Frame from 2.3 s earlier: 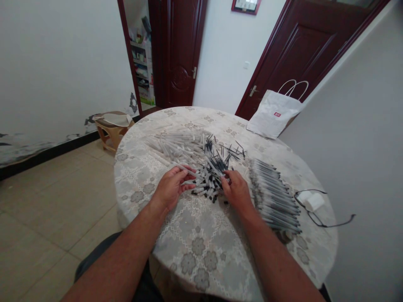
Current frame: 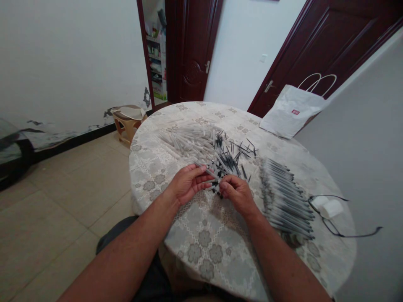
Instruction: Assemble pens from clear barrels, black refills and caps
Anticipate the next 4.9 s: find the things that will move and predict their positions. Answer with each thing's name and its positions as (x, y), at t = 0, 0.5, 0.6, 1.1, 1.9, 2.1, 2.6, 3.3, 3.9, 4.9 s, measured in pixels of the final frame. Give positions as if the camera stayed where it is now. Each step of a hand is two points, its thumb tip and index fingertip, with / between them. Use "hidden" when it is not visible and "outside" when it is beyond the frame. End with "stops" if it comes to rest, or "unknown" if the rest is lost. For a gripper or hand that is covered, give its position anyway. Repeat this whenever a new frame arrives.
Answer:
clear pen barrel: (204, 169) (187, 161) (186, 160) (190, 161) (203, 167) (203, 167) (203, 168) (204, 169) stops
small black pen end cap: hidden hidden hidden (219, 194) (218, 175) (218, 174) (218, 176) (223, 173) (218, 177) (220, 177)
left hand: (206, 168)/(205, 168) (189, 156)/(188, 159) (190, 157)/(188, 159) (195, 159)/(193, 161) (208, 166)/(204, 168) (209, 168)/(205, 168) (210, 169)/(206, 167) (211, 169)/(206, 169) (210, 169)/(206, 168) (214, 173)/(209, 171)
right hand: (220, 183)/(223, 189) (213, 190)/(209, 189) (212, 190)/(208, 191) (227, 199)/(222, 199) (220, 178)/(220, 178) (219, 179)/(220, 176) (218, 180)/(220, 177) (224, 179)/(224, 176) stops

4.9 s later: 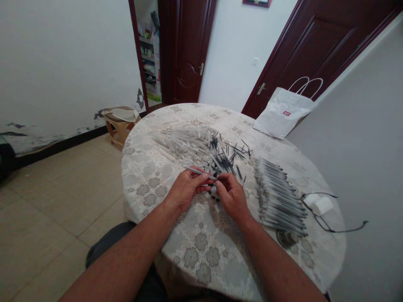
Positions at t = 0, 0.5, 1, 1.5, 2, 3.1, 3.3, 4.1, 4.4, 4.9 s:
clear pen barrel: (201, 173) (201, 173) (202, 173) (201, 174) (202, 174) (216, 165) (212, 166) (219, 164) stops
left hand: (209, 175)/(204, 173) (210, 176)/(205, 174) (210, 176)/(205, 174) (210, 176)/(205, 175) (210, 177)/(205, 175) (200, 168)/(199, 169) (202, 172)/(201, 171) (202, 190)/(204, 184) (208, 193)/(208, 191) (204, 178)/(203, 178)
right hand: (218, 181)/(218, 179) (218, 183)/(217, 181) (221, 181)/(219, 184) (220, 182)/(218, 184) (220, 181)/(218, 188) (225, 178)/(221, 191) (218, 183)/(215, 181) (228, 177)/(225, 174) stops

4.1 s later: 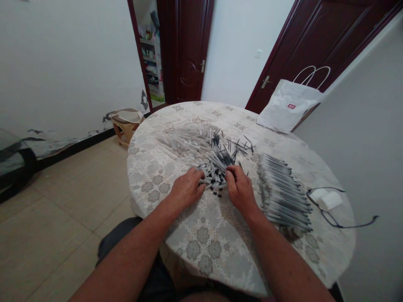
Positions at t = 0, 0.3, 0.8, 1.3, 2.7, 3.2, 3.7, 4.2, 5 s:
clear pen barrel: (219, 160) (218, 161) (217, 162) (206, 171) (204, 169) (207, 171) (222, 179) (281, 181) (277, 179)
translucent pen cap: hidden hidden (203, 172) (191, 161) (194, 163) (197, 166) (214, 176) (269, 178) (267, 177)
left hand: (203, 186)/(205, 181) (209, 189)/(209, 187) (204, 174)/(204, 174) (191, 159)/(190, 151) (192, 158)/(194, 158) (195, 160)/(197, 160) (214, 176)/(213, 174) (210, 173)/(208, 173) (204, 168)/(204, 170)
right hand: (228, 173)/(225, 170) (228, 173)/(225, 170) (227, 174)/(224, 171) (218, 181)/(214, 179) (216, 181)/(212, 176) (216, 178)/(214, 179) (227, 185)/(226, 184) (291, 187)/(286, 186) (283, 183)/(277, 181)

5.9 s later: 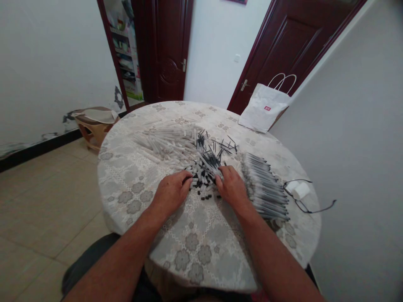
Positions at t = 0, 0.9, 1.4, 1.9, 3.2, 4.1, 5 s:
clear pen barrel: hidden (204, 167) (185, 172) (185, 173) (169, 165) (191, 178) (177, 167)
black pen refill: hidden hidden hidden (213, 168) (194, 173) (202, 181) hidden
left hand: (192, 180)/(194, 179) (196, 178)/(198, 177) (190, 168)/(190, 174) (188, 169)/(188, 174) (174, 160)/(173, 164) (197, 177)/(195, 180) (179, 163)/(178, 167)
right hand: (217, 175)/(218, 170) (213, 173)/(208, 170) (211, 176)/(210, 173) (215, 178)/(216, 179) (207, 182)/(206, 182) (207, 183)/(206, 182) (221, 195)/(220, 195)

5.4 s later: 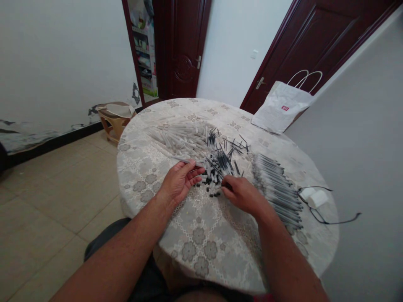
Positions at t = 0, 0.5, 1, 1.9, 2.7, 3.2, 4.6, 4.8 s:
clear pen barrel: (192, 164) (198, 168) (198, 167) (198, 169) stops
small black pen end cap: (223, 183) (213, 172) (213, 173) (213, 174) (214, 173) (215, 177) stops
left hand: (196, 162)/(194, 165) (204, 169)/(202, 167) (205, 170)/(203, 168) (207, 171)/(204, 170) (208, 171)/(204, 171) (209, 173)/(205, 172) stops
right hand: (224, 189)/(223, 190) (213, 177)/(213, 174) (213, 178)/(213, 175) (215, 177)/(213, 176) (216, 179)/(216, 174) (219, 177)/(216, 181) (216, 180)/(214, 186) (217, 178)/(216, 191)

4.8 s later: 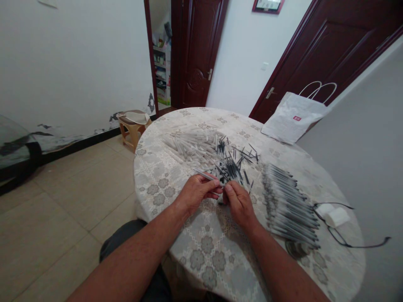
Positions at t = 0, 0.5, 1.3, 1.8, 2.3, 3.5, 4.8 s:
clear pen barrel: (210, 178) (209, 177) (224, 168) (223, 169) (225, 172) (212, 177) (209, 177)
translucent pen cap: hidden hidden hidden hidden (204, 173) (199, 165) (200, 168)
left hand: (222, 182)/(217, 182) (221, 182)/(217, 182) (203, 180)/(205, 176) (204, 184)/(206, 182) (205, 176)/(205, 176) (199, 163)/(200, 160) (199, 162)/(200, 164)
right hand: (227, 186)/(226, 199) (227, 186)/(227, 199) (234, 182)/(233, 180) (233, 182)/(231, 181) (232, 183)/(231, 181) (225, 188)/(224, 188) (220, 190)/(218, 191)

